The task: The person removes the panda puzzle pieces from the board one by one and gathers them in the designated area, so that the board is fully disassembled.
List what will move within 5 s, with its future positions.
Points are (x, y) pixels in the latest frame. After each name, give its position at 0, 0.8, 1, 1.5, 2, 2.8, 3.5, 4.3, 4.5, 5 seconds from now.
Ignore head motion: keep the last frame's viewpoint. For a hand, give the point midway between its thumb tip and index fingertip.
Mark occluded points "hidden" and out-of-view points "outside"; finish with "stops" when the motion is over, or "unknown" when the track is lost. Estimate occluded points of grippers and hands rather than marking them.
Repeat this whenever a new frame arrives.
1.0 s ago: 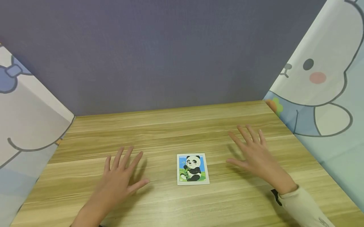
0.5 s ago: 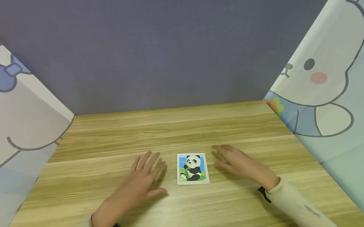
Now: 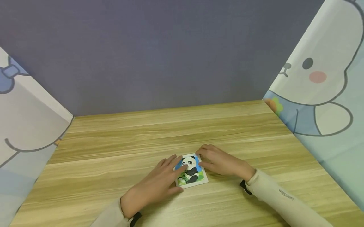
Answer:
puzzle piece with panda ear and blue sky: (197, 158) (197, 158) (197, 158) (197, 158) (195, 161) (195, 160) (195, 160) (203, 161) (207, 158) (223, 146)
white square panda puzzle board: (191, 170) (188, 171) (189, 172) (189, 171) (189, 172) (189, 172) (189, 172) (193, 177) stops
left hand: (185, 182) (189, 180) (189, 181) (187, 181) (187, 182) (191, 184) (191, 184) (195, 190) (193, 191) (187, 191)
right hand: (197, 162) (196, 165) (197, 167) (197, 167) (197, 168) (196, 165) (196, 163) (205, 162) (209, 159) (224, 146)

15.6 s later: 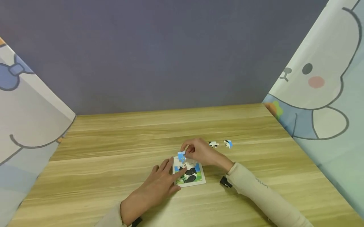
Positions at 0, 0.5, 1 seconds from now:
blue sky corner puzzle piece: (181, 156) (188, 149) (197, 145)
right hand: (183, 157) (190, 149) (199, 145)

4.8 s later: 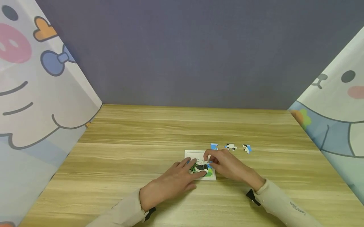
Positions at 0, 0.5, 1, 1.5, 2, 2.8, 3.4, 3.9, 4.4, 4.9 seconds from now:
puzzle piece with panda shoulder and blue edge: (208, 166) (207, 167) (208, 166) (210, 158) (230, 153) (249, 158) (248, 159) (246, 161) (250, 160) (250, 160)
left hand: (202, 183) (202, 185) (203, 186) (203, 188) (197, 180) (196, 180) (196, 180) (196, 178) (191, 181) (192, 183)
right hand: (208, 165) (210, 165) (208, 164) (212, 157) (234, 153) (251, 159) (251, 162) (249, 157) (216, 156) (195, 164)

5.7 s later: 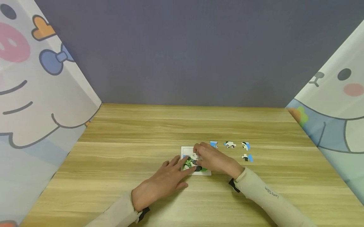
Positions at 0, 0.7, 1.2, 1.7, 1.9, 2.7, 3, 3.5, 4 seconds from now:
puzzle piece with panda mouth and chest: (195, 159) (194, 157) (194, 158) (197, 156) (205, 153) (223, 151) (229, 151) (233, 153) (232, 154)
right hand: (195, 162) (194, 161) (193, 159) (195, 157) (203, 154) (224, 152) (230, 151) (234, 154) (234, 155)

